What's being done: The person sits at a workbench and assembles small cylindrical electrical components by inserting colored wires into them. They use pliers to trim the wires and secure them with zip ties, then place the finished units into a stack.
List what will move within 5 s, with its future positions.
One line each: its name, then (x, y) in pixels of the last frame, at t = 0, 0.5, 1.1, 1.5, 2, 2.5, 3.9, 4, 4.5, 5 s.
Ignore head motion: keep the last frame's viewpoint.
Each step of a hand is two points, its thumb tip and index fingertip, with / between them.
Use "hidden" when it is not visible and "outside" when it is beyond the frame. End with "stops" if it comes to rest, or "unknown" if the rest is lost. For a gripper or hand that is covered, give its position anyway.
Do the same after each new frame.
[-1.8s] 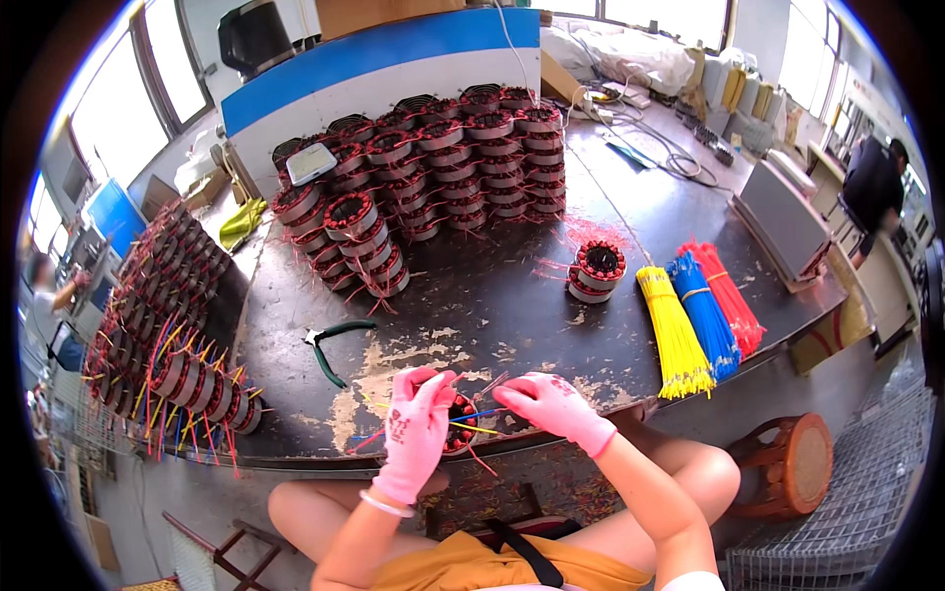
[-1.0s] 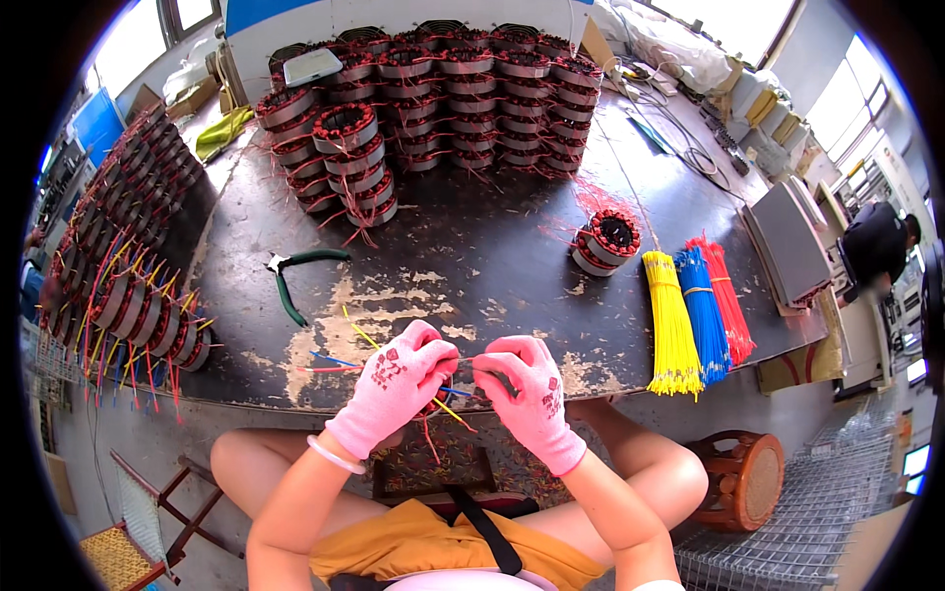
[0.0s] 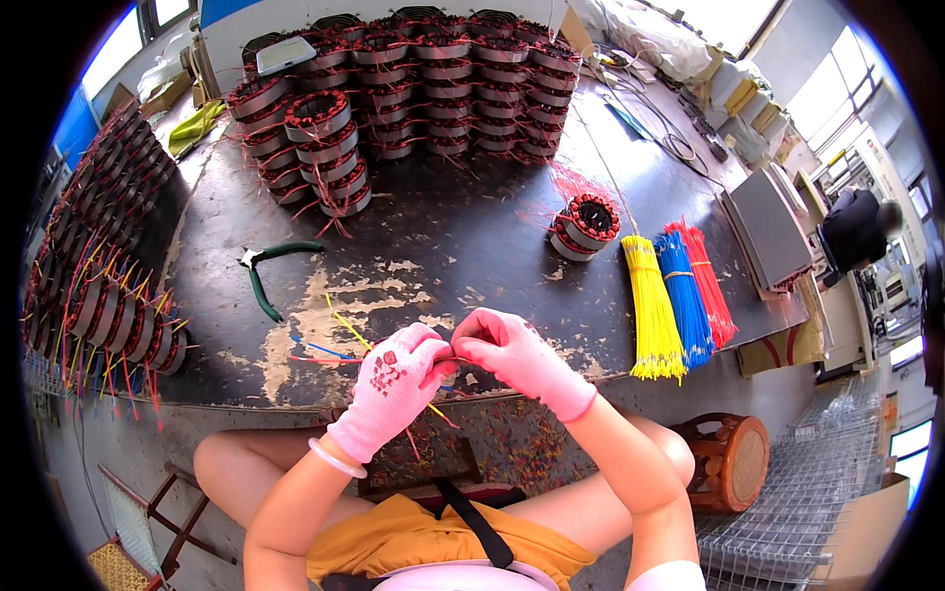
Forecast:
right hand: (460, 349)/(455, 343) (466, 371)/(461, 344) (471, 381)/(462, 361) (464, 357)/(476, 340) (470, 369)/(469, 374) (462, 360)/(462, 367) (467, 373)/(467, 347) (463, 373)/(459, 380) (462, 361)/(461, 374) (475, 381)/(458, 353)

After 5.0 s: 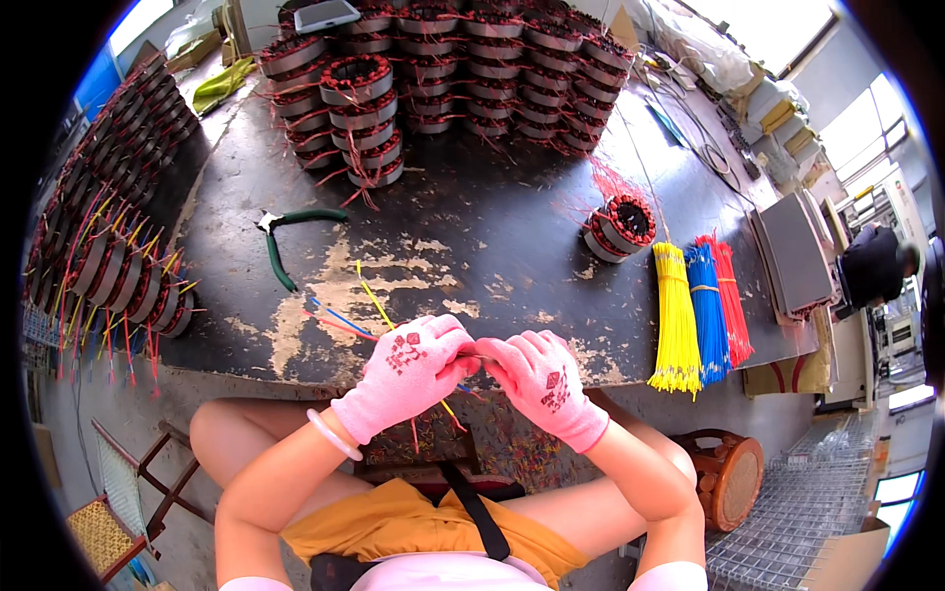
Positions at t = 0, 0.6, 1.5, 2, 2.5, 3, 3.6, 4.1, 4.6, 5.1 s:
wound stator with colored lead wires: hidden (420, 366) (447, 355) (390, 324) (391, 321) (390, 321) (386, 321) (386, 321) (383, 319) (379, 317)
green-handled cutting pliers: (281, 229) (281, 229) (289, 216) (531, 345) (496, 355) (489, 340) (488, 352) (489, 339) (483, 340) (496, 336)
left hand: (467, 365)/(464, 354) (414, 414)/(450, 327) (465, 397)/(461, 320) (402, 367)/(399, 283) (395, 367)/(402, 281) (397, 366)/(401, 279) (396, 364)/(391, 278) (401, 362)/(381, 280) (405, 355)/(365, 277) (403, 353)/(365, 276)
right hand: (491, 372)/(478, 342) (501, 358)/(476, 341) (298, 236)/(332, 231) (537, 364)/(510, 365) (501, 363)/(483, 381) (498, 345)/(482, 368) (496, 358)/(479, 380) (498, 346)/(479, 366) (490, 343)/(474, 367) (506, 338)/(480, 361)

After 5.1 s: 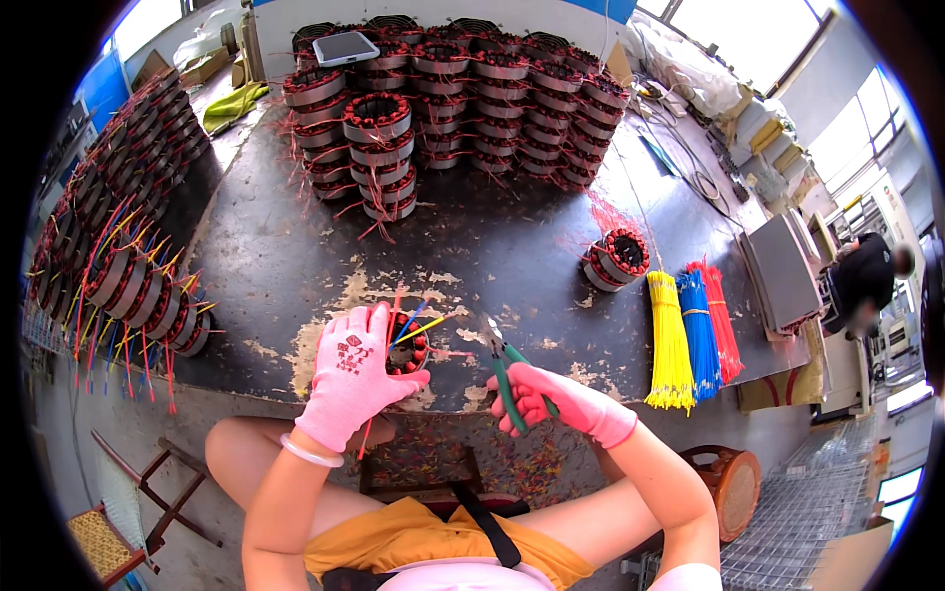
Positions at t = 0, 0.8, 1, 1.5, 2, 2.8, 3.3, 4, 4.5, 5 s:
wound stator with colored lead wires: (396, 344) (399, 339) (393, 341) (262, 356) (263, 372) (108, 247) (103, 251) (103, 251) (114, 236) (97, 210)
green-handled cutting pliers: (506, 362) (495, 363) (497, 359) (309, 271) (312, 282) stops
stack of stators with colored lead wires: (151, 303) (151, 303) (151, 303) (151, 303) (151, 303) (151, 303) (151, 303) (166, 288) (168, 272) (154, 263)
left hand: (418, 379)/(382, 306) (427, 366)/(372, 307) (420, 371)/(369, 310) (276, 386)/(244, 320) (298, 404)/(260, 334) (115, 258)/(95, 205) (143, 326)/(119, 303) (212, 321)/(172, 330) (198, 305)/(167, 301) (198, 279)/(165, 262)
right hand: (514, 364)/(489, 386) (496, 363)/(484, 389) (505, 365)/(492, 387) (307, 296)/(340, 254) (482, 293)/(482, 249) (462, 342)/(459, 303) (462, 342)/(461, 302) (461, 343)/(460, 302) (459, 343)/(457, 304) (117, 312)/(89, 248)

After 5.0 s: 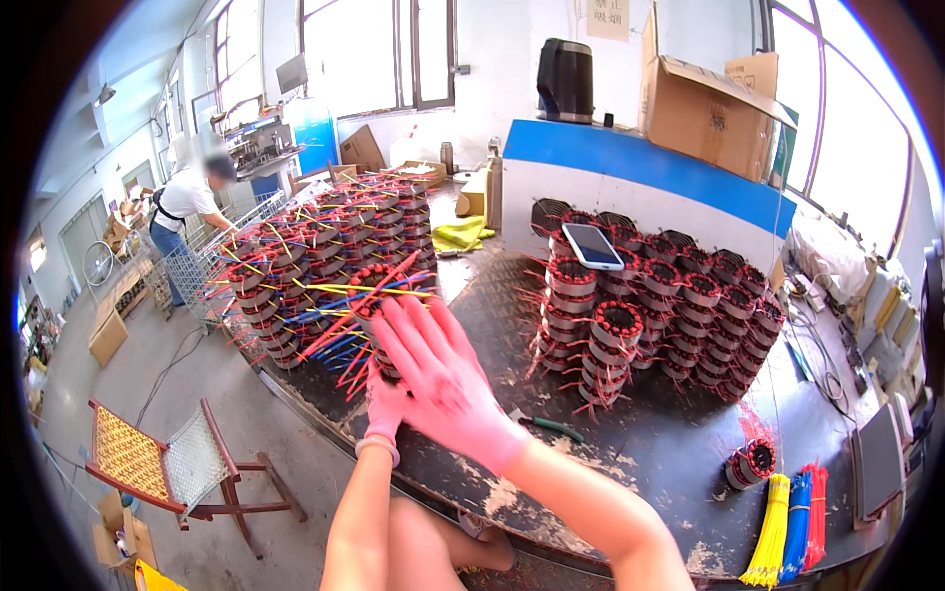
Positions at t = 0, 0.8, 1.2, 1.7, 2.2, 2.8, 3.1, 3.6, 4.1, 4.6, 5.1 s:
wound stator with colored lead wires: (384, 290) (363, 269) (384, 279) (383, 272) (374, 273) (364, 275) (361, 273) (356, 265) (362, 254) (381, 239) (401, 224)
stack of stators with colored lead wires: (388, 347) (389, 331) (399, 339) (397, 336) (395, 333) (384, 332) (384, 331) (379, 321) (383, 309) (398, 292) (413, 277)
left hand: (408, 375)/(383, 345) (389, 399)/(382, 384) (397, 310)/(386, 224) (386, 306)/(378, 236) (391, 373)/(380, 353) (413, 389)/(360, 355) (418, 380)/(359, 352) (407, 376)/(358, 340) (406, 363)/(363, 326) (412, 348)/(375, 309) (428, 327)/(390, 290)
right hand: (380, 383)/(376, 320) (375, 287)/(379, 257) (494, 420)/(488, 399) (656, 489)/(659, 476) (646, 494)/(651, 478) (648, 495)/(652, 479) unknown

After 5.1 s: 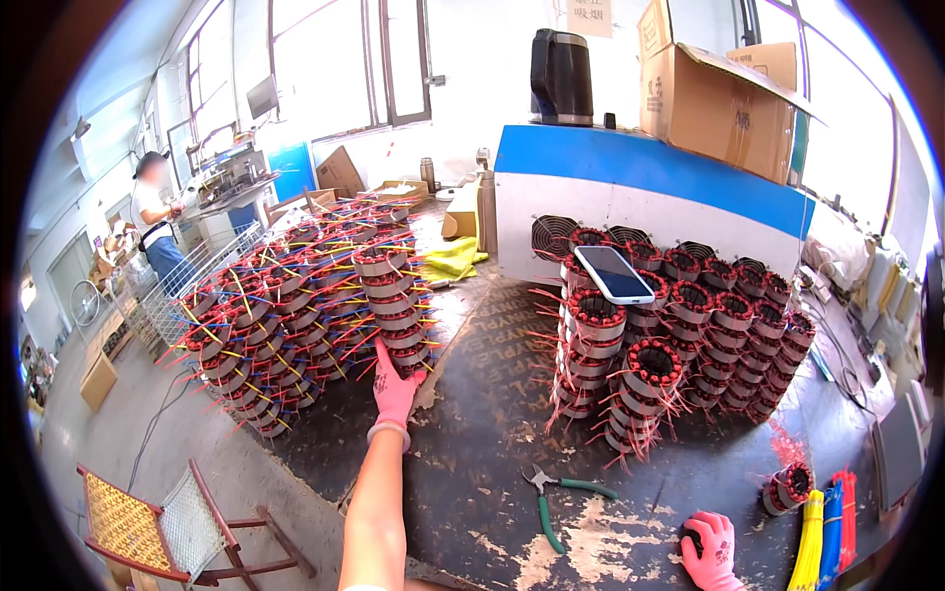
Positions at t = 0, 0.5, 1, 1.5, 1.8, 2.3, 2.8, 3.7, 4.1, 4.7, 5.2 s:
wound stator with colored lead wires: (380, 259) (389, 243) (391, 241) (400, 232) (408, 224) (423, 216) (425, 214) (430, 213) stops
stack of stators with colored lead wires: (399, 318) (409, 301) (410, 297) (419, 289) (423, 280) (437, 270) (439, 267) (443, 266) (450, 278) stops
stator with red windings: (796, 485) (796, 485) (796, 485) (796, 485) (796, 485) (796, 485) (796, 485) (796, 485) (796, 485) (794, 484) (674, 563)
left hand: (420, 374)/(374, 335) (432, 356)/(386, 322) (434, 353)/(388, 316) (440, 343)/(394, 308) (444, 333)/(400, 299) (449, 318)/(413, 286) (451, 315)/(415, 280) (449, 315)/(417, 282) (441, 346)/(414, 318) (614, 566)/(624, 533) outside/(644, 580)
right hand: (685, 543)/(689, 525) (688, 542)/(692, 525) (688, 543)/(692, 525) (688, 545)/(691, 526) (688, 546)/(691, 528) (691, 550)/(694, 531) (689, 550)/(693, 530) (690, 549)/(693, 530) (677, 549)/(684, 529) (766, 512)/(791, 482) (648, 590)/(664, 577)

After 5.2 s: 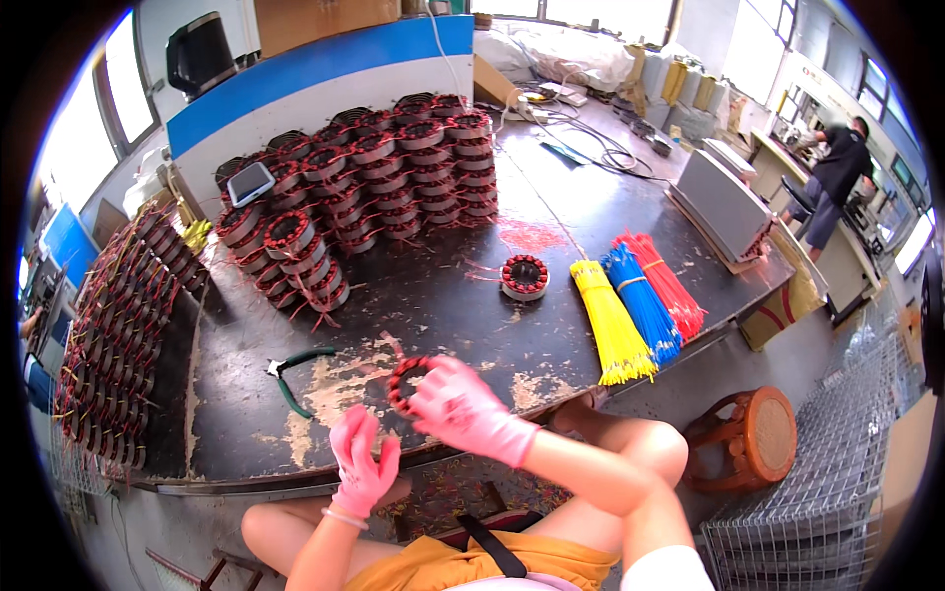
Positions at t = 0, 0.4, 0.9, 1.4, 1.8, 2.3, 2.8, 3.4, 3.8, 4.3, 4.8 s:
stator with red windings: (415, 387) (393, 398) (374, 412) (391, 405) (372, 429) stops
single yellow lead wire: hidden hidden (592, 368) (521, 357) (439, 343) (355, 421) (375, 414) (372, 428) (365, 428) (371, 428) (365, 432)
left hand: (387, 437)/(372, 412) (424, 421)/(407, 385) (391, 448)/(391, 423) (431, 423)/(417, 395) (443, 461)/(437, 430) (378, 400)/(379, 385) (388, 410)/(391, 395) (406, 414)/(406, 400) (410, 422)/(411, 412) (422, 423)/(417, 414) (422, 425)/(420, 417)
right hand: (421, 423)/(422, 404) (475, 400)/(469, 365) (585, 350)/(594, 346) (670, 365)/(670, 391) (514, 460)/(527, 462) (422, 402)/(422, 394) (426, 413)/(427, 404) (434, 420)/(431, 415) (437, 408)/(430, 400) (425, 405)/(423, 403) (434, 417)/(433, 429)

